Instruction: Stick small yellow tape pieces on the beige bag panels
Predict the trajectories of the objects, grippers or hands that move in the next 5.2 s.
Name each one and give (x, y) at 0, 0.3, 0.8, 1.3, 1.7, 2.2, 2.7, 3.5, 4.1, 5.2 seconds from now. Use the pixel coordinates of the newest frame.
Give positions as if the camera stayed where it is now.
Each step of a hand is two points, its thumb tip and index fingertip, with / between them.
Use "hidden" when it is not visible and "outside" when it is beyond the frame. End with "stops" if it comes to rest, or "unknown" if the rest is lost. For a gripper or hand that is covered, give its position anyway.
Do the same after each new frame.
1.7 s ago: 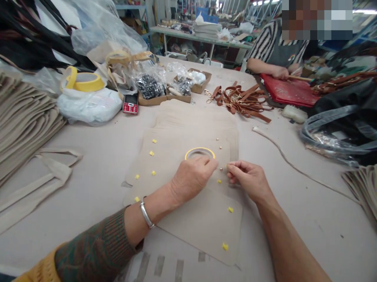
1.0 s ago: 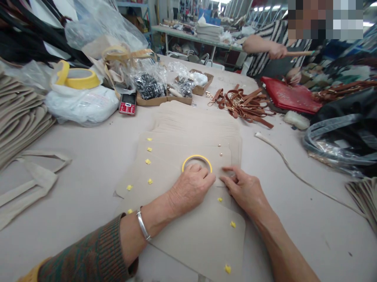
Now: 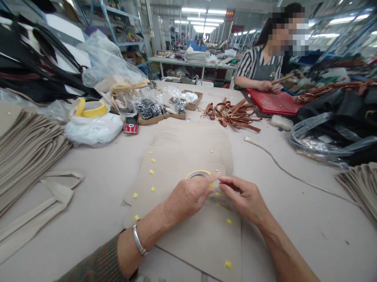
thin yellow tape roll: (199, 180) (202, 181) (199, 170) (196, 169) (197, 169) (191, 161) (188, 158) (194, 166) stops
left hand: (211, 189)/(218, 176) (215, 192)/(219, 177) (213, 176)/(212, 180) (208, 182)/(207, 184) (208, 182)/(207, 184) (201, 172)/(201, 173) (198, 167)/(202, 164) (207, 172)/(207, 179) (201, 173)/(202, 175) (201, 176)/(202, 178)
right hand: (222, 186)/(217, 183) (221, 190)/(214, 189) (220, 175)/(217, 178) (218, 170)/(218, 173) (218, 169)/(217, 168) (217, 170)/(216, 172) (219, 174)/(217, 173) (215, 173)/(211, 176) (216, 168)/(215, 172) (216, 178)/(216, 181)

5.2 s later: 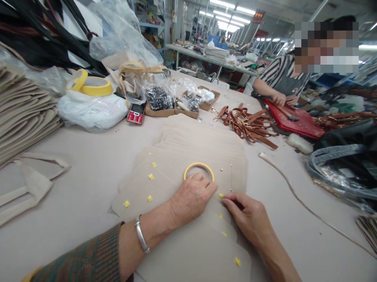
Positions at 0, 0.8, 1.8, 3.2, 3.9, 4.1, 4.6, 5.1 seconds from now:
thin yellow tape roll: (199, 176) (209, 186) (201, 170) (196, 155) (207, 170) (216, 181) (214, 185) (221, 178)
left hand: (209, 192)/(210, 195) (223, 199)/(231, 180) (214, 184)/(213, 187) (206, 169)/(207, 170) (216, 181)/(226, 178) (228, 194)/(241, 181) (225, 198)/(232, 194) (241, 203)/(231, 204)
right hand: (226, 199)/(225, 201) (235, 200)/(228, 193) (229, 175)/(227, 178) (222, 178)/(219, 182) (237, 193)/(229, 190) (242, 198)/(234, 189) (236, 204)/(228, 205) unknown

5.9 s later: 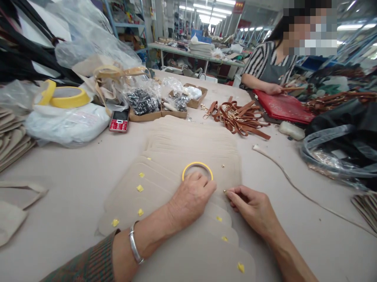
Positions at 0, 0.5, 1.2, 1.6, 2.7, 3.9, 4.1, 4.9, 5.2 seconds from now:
thin yellow tape roll: (197, 175) (198, 176) (197, 176) (205, 189) (199, 174) (189, 161) (190, 161) (208, 181) (205, 183)
left hand: (209, 191)/(209, 194) (208, 191)/(209, 194) (210, 190)/(210, 193) (220, 202)/(231, 184) (215, 188)/(214, 191) (200, 174)/(201, 175) (200, 174)/(201, 175) (220, 196)/(226, 184) (220, 192)/(217, 197)
right hand: (229, 193)/(227, 197) (226, 191)/(224, 194) (224, 191)/(221, 191) (233, 200)/(226, 196) (228, 177)/(226, 180) (224, 180)/(222, 181) (221, 189)/(221, 193) (230, 196)/(222, 197) (231, 194)/(225, 196)

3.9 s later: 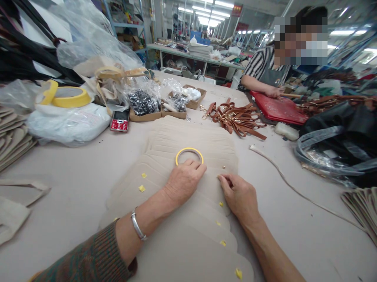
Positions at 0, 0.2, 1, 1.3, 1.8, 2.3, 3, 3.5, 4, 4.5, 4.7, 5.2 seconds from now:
thin yellow tape roll: (189, 160) (189, 160) (207, 178) (204, 180) (201, 175) (196, 181) (196, 181) (205, 182) (210, 191) (212, 188) (212, 179) (201, 179)
small yellow tape piece: hidden hidden hidden hidden hidden hidden hidden hidden hidden (251, 208) (248, 195) (225, 187)
small yellow tape piece: hidden hidden hidden (233, 195) (233, 189) (226, 201) (227, 214) stops
left hand: (199, 172)/(201, 174) (199, 172)/(200, 173) (218, 192)/(224, 181) (219, 189)/(216, 193) (213, 188)/(212, 191) (207, 197)/(207, 199) (206, 196)/(207, 198) (212, 199)/(214, 200) (225, 207)/(233, 187) (225, 196)/(223, 201) (227, 193)/(224, 199) (216, 198)/(213, 200)
right hand: (222, 178)/(220, 179) (220, 186)/(219, 190) (228, 192)/(220, 193) (229, 191)/(223, 192) (230, 184)/(230, 187) (226, 198)/(227, 201) (231, 201)/(230, 203) (223, 206)/(223, 212) (234, 205)/(228, 196) (234, 199)/(230, 201) (234, 187)/(233, 193) (225, 184)/(224, 187)

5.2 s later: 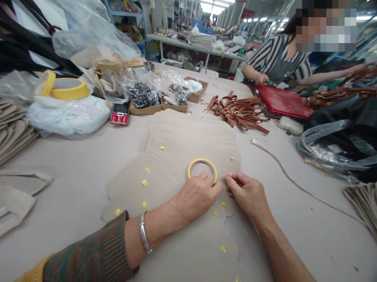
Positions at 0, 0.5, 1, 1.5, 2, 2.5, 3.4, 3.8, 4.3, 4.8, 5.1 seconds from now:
thin yellow tape roll: (202, 172) (198, 160) (194, 156) (208, 170) (209, 173) (201, 165) (201, 169) (204, 170) (212, 174) (212, 171) (220, 159)
small yellow tape piece: (225, 178) (223, 203) stops
small yellow tape piece: hidden hidden hidden hidden (227, 184) (234, 182) (231, 184) hidden hidden hidden (230, 189)
left hand: (216, 190)/(214, 192) (209, 174)/(209, 175) (204, 169)/(205, 171) (222, 184)/(233, 169) (223, 187)/(222, 188) (213, 180)/(212, 182) (214, 183)/(212, 184) (219, 184)/(217, 186) (228, 192)/(237, 175) (227, 182)/(224, 186) (233, 172)/(231, 176)
right hand: (226, 177)/(224, 180) (232, 178)/(231, 179) (226, 179)/(223, 182) (233, 185)/(228, 179) (234, 190)/(228, 192) (236, 179)/(235, 183) (234, 185)/(234, 189) (232, 186)/(228, 189) (235, 190)/(229, 186) (238, 185)/(231, 187) (240, 165)/(240, 171)

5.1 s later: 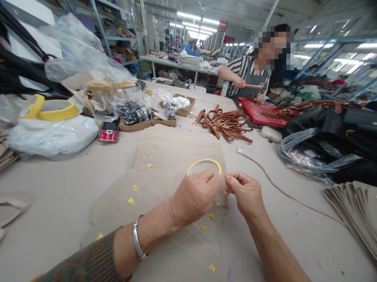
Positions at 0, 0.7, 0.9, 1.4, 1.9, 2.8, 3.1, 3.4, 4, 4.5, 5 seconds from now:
thin yellow tape roll: (205, 172) (195, 177) (194, 178) (192, 172) (185, 162) (196, 174) (191, 169) (189, 174) stops
small yellow tape piece: hidden hidden hidden hidden hidden (215, 182) (222, 177) (218, 179) (214, 190) stops
left hand: (216, 184)/(215, 188) (206, 193)/(206, 195) (206, 193)/(205, 195) (200, 183)/(201, 185) (196, 174)/(200, 173) (209, 184)/(208, 189) (202, 181)/(202, 183) (200, 185)/(201, 186) stops
right hand: (224, 177)/(225, 182) (216, 178)/(217, 180) (219, 179)/(221, 181) (217, 178)/(214, 180) (220, 188)/(217, 190) (217, 184)/(214, 187) (222, 176)/(221, 179) (220, 178)/(219, 179) (215, 191)/(215, 194) (220, 188)/(222, 187) (217, 191)/(216, 193)

